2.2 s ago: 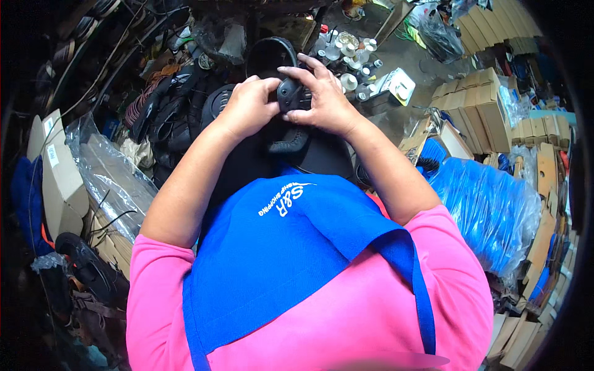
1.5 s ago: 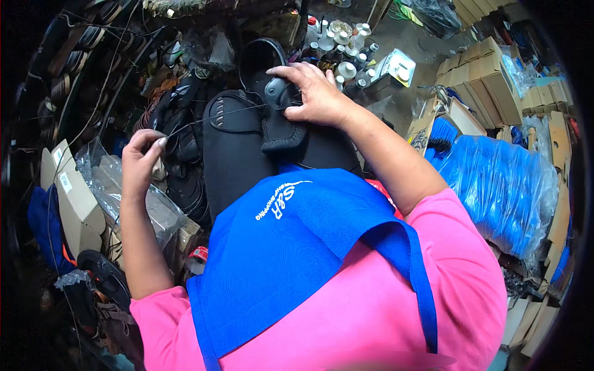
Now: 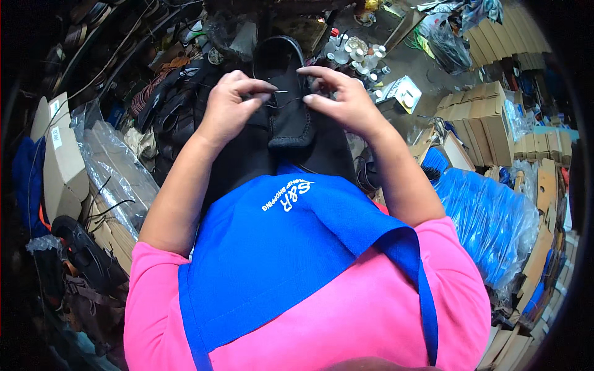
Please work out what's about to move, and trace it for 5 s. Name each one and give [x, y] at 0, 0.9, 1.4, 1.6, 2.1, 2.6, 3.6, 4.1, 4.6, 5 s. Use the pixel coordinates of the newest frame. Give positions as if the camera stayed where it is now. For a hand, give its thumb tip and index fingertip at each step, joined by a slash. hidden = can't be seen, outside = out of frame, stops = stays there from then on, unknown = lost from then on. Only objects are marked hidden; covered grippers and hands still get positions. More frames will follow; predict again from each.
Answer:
black leather shoe upper: [284, 93] [292, 93] [294, 93] [294, 92] [294, 97] stops
sewing needle with black thread: [278, 92] [299, 98] [314, 102] [310, 97] [333, 92] [340, 83] [316, 91] [342, 89] [439, 117] [317, 106]
left hand: [263, 99]/[270, 89] [285, 103]/[292, 94] [293, 106]/[293, 87] [304, 93]/[293, 67] [306, 108]/[306, 106] [308, 101]/[306, 99] [301, 105]/[297, 108] [294, 106]/[279, 106] [289, 108]/[280, 101] [262, 116]/[271, 93]
right hand: [309, 102]/[302, 75] [322, 105]/[315, 73] [325, 113]/[326, 106] [312, 105]/[312, 102] [335, 91]/[338, 94] [342, 77]/[340, 84] [314, 100]/[311, 97] [357, 77]/[352, 82] [438, 115]/[436, 116] [326, 113]/[324, 103]

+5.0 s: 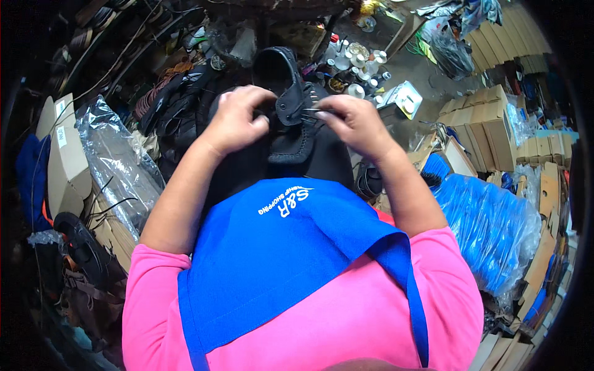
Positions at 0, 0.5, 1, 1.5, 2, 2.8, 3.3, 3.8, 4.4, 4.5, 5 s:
sewing needle with black thread: [313, 110] [290, 115] hidden hidden hidden hidden hidden hidden [313, 111] [309, 106] [308, 111]
left hand: [260, 121]/[268, 98] [282, 146]/[269, 125] [236, 146]/[236, 146] [215, 86]/[222, 82] [236, 118]/[239, 64] [259, 118]/[257, 107] [177, 136]/[175, 135] [163, 82]/[156, 72] [284, 113]/[270, 103] [281, 114]/[266, 105] [276, 114]/[262, 105]
right hand: [321, 118]/[320, 108] [297, 139]/[283, 92] [302, 130]/[291, 94] [306, 130]/[303, 95] [300, 132]/[288, 89] [349, 124]/[357, 84] [300, 122]/[297, 90] [298, 123]/[293, 84] [327, 110]/[320, 104] stops

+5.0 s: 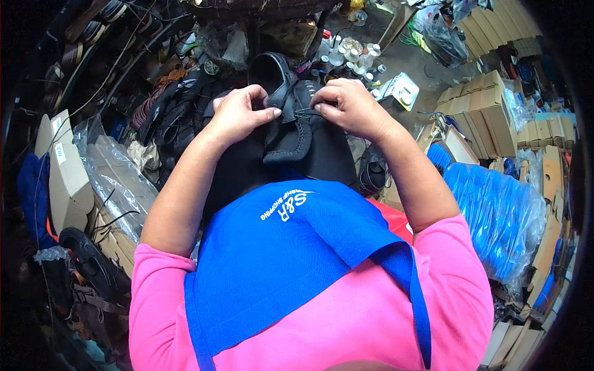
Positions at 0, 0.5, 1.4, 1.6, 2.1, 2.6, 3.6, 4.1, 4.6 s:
sewing needle with black thread: [306, 109] [310, 100] [318, 98] [317, 96] [311, 101] [311, 100] [220, 111] [172, 122] [21, 160]
left hand: [274, 115]/[259, 107] [283, 115]/[301, 97] [293, 107]/[308, 94] [293, 107]/[307, 94] [296, 102]/[302, 94] [299, 103]/[306, 94] [263, 119]/[265, 114] [166, 127]/[166, 127] [23, 165]/[25, 172]
right hand: [320, 108]/[319, 104] [323, 106]/[319, 100] [322, 107]/[317, 105] [323, 106]/[317, 105] [320, 111]/[315, 106] [314, 107]/[315, 105] [295, 122]/[284, 83] [297, 123]/[283, 91] [292, 132]/[281, 94]

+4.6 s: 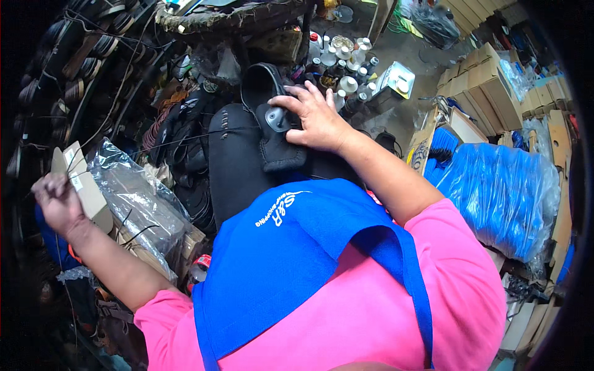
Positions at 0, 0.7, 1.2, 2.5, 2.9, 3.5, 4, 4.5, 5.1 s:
black leather shoe upper: [274, 119] [281, 122] [270, 121] [279, 122] [278, 123] [277, 122] [272, 126] [276, 119] [255, 143]
sewing needle with black thread: [39, 188] hidden hidden [300, 122] [302, 129] [306, 125] [294, 119] [149, 140] [259, 121]
left hand: [42, 192]/[44, 198] [282, 126]/[274, 122] [270, 131]/[262, 126] [281, 135]/[276, 125] [283, 137]/[276, 128] [278, 139]/[292, 125] [288, 129]/[294, 120] [143, 148]/[142, 142] [247, 124]/[244, 97]
right hand: [290, 136]/[274, 102] [322, 134]/[316, 109] [361, 47]/[360, 53] [320, 125]/[309, 116] [321, 133]/[313, 125] [316, 134]/[309, 126] [301, 142]/[293, 98] [307, 126]/[303, 104] [271, 126]/[260, 114]

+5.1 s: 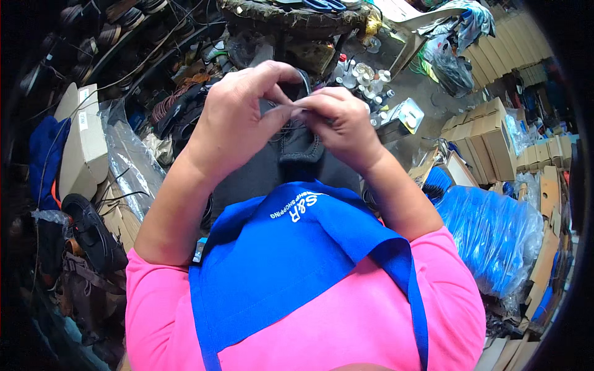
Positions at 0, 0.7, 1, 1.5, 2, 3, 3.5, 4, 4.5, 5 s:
sewing needle with black thread: [295, 109] [239, 154] [248, 160] [323, 93] [345, 59] [338, 81] [398, 55] [355, 68] [348, 63] [360, 30]
left hand: [286, 107]/[292, 82] [237, 163]/[242, 151] [254, 193]/[253, 141] [278, 93]/[287, 64] [309, 50]/[334, 27] [324, 85]/[331, 85] [332, 92]/[338, 98] [346, 78]/[346, 78] [340, 88]/[341, 81] [336, 47]/[354, 52]
right hand: [302, 117]/[296, 104] [514, 85]/[506, 73] [389, 76]/[377, 43] [382, 98]/[396, 115] [366, 84]/[372, 72] [361, 64]/[338, 46] unknown

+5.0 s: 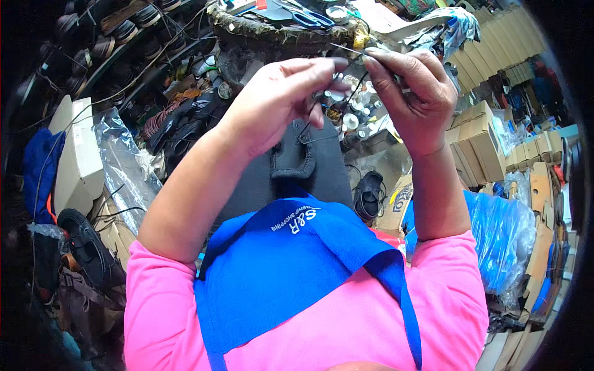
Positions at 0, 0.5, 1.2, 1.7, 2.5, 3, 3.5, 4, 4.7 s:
sewing needle with black thread: [349, 50] [367, 57] [412, 160] [393, 151] [312, 165] [329, 159] [324, 173] [330, 172] [340, 198]
left hand: [327, 67]/[344, 71] [120, 40]/[121, 51] [158, 131]/[140, 136] [228, 133]/[227, 109] [293, 79]/[295, 73] [310, 158]/[328, 144] [297, 182]/[273, 173] [179, 117]/[159, 125] [304, 182]/[313, 148]
right hand: [370, 67]/[377, 55] [404, 60]/[390, 42] [409, 164]/[418, 171] [387, 159]/[395, 145] [331, 161]/[313, 166] [345, 150]/[323, 157] [333, 164]/[323, 179] [326, 174]/[334, 181] [354, 215]/[347, 210]

